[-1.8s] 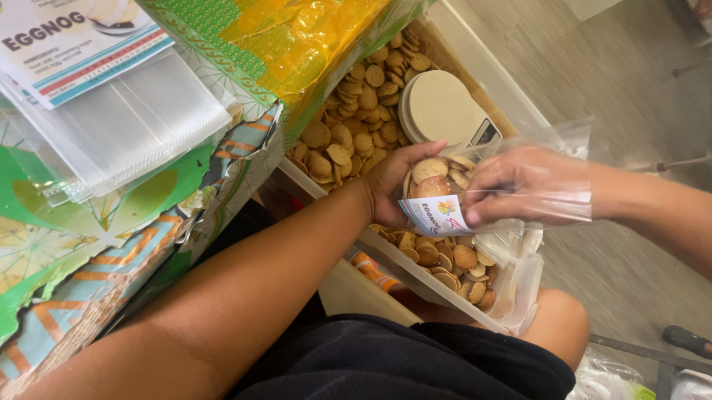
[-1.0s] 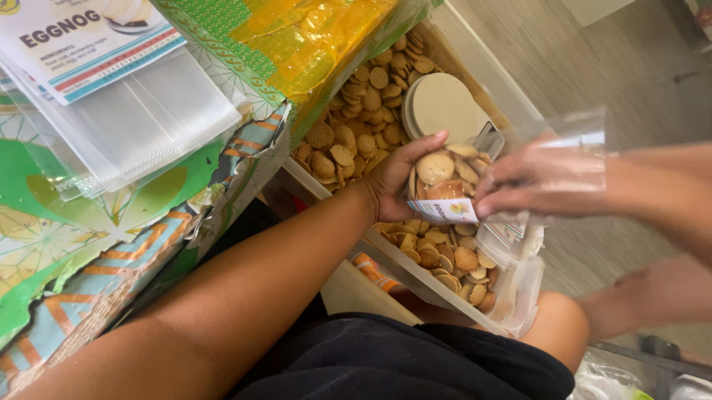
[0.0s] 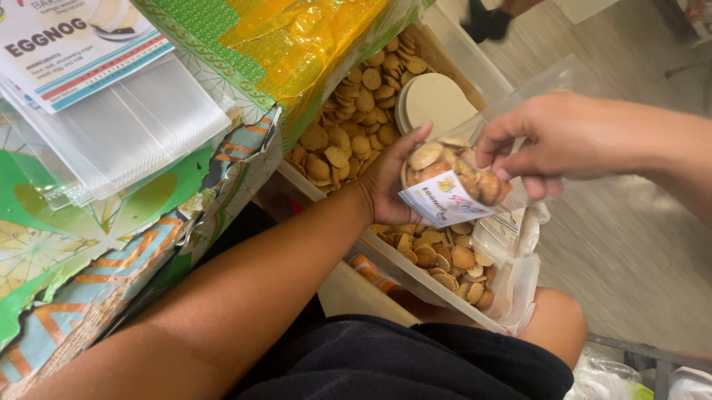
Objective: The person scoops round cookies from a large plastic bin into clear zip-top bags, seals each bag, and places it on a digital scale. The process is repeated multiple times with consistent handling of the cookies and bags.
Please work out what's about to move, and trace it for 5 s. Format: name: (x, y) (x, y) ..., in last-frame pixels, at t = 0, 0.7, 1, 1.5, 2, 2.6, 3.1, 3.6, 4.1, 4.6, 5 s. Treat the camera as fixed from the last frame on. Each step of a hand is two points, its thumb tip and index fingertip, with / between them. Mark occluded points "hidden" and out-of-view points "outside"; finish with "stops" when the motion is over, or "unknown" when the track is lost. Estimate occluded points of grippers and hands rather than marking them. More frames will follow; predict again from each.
clear labeled bag of cookies: (469, 169) (473, 172) (470, 176) (466, 171) (464, 172) (469, 173) (502, 169) (468, 183) (484, 215) stops
left hand: (425, 122)/(471, 158) (435, 129)/(474, 160) (435, 129)/(475, 163) (428, 124)/(477, 158) (428, 128)/(471, 160) (437, 136)/(483, 184) (401, 111)/(464, 135) (431, 127)/(469, 162) (454, 161)/(480, 195) (454, 166)/(479, 190) (450, 157)/(477, 208)
right hand: (508, 169)/(495, 169) (514, 169)/(521, 171) (491, 199)/(500, 186) (471, 149)/(459, 150) (511, 164)/(504, 146) (551, 169)/(511, 175) (583, 84)/(561, 117) (539, 131)/(487, 162) (500, 200)/(481, 196) (484, 178)/(471, 181) (479, 199)/(474, 208)

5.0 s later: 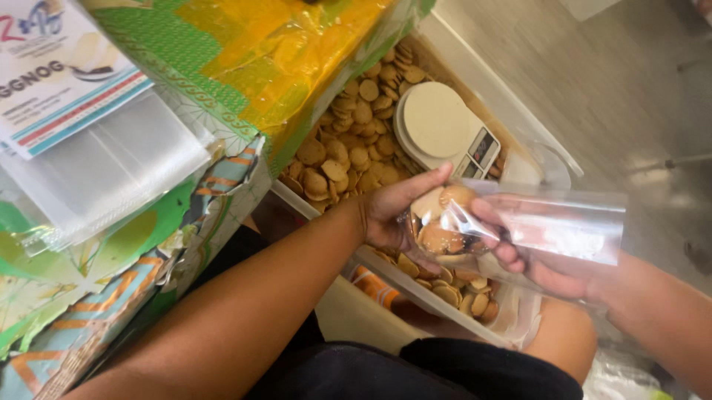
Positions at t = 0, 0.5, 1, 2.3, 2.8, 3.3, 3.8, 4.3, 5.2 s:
clear labeled bag of cookies: (484, 224) (471, 228) (469, 213) (491, 204) (477, 199) (473, 160) (490, 105) (471, 96) (471, 96)
left hand: (449, 164)/(479, 215) (445, 154)/(479, 199) (440, 148)/(473, 191) (443, 143)/(477, 176) (441, 143)/(474, 188) (413, 113)/(484, 158) (383, 129)/(406, 162) (384, 143)/(391, 165) (382, 154)/(377, 157)
right hand: (479, 208)/(474, 217) (461, 210)/(440, 195) (436, 226)/(447, 235) (479, 174)/(464, 176) (467, 192)/(451, 195) (585, 172)/(580, 163) (605, 83)/(614, 84) (515, 118)/(536, 84) (383, 226)/(381, 202)

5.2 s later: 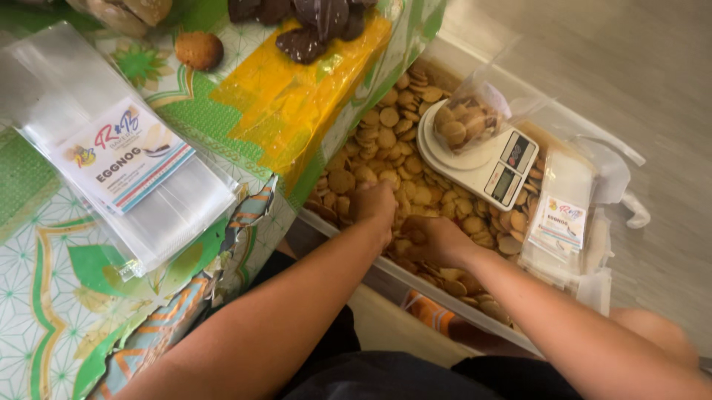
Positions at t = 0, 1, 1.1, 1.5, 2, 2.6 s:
small handful of round cookies: hidden (560, 47) (581, 47) (632, 44) (526, 70) hidden
left hand: (390, 182)/(388, 186) (400, 188)/(398, 197) stops
right hand: (408, 247)/(403, 225) (571, 39)/(572, 19) (601, 38)/(599, 21) (651, 49)/(646, 25) (599, 38)/(609, 14) (417, 260)/(416, 254)

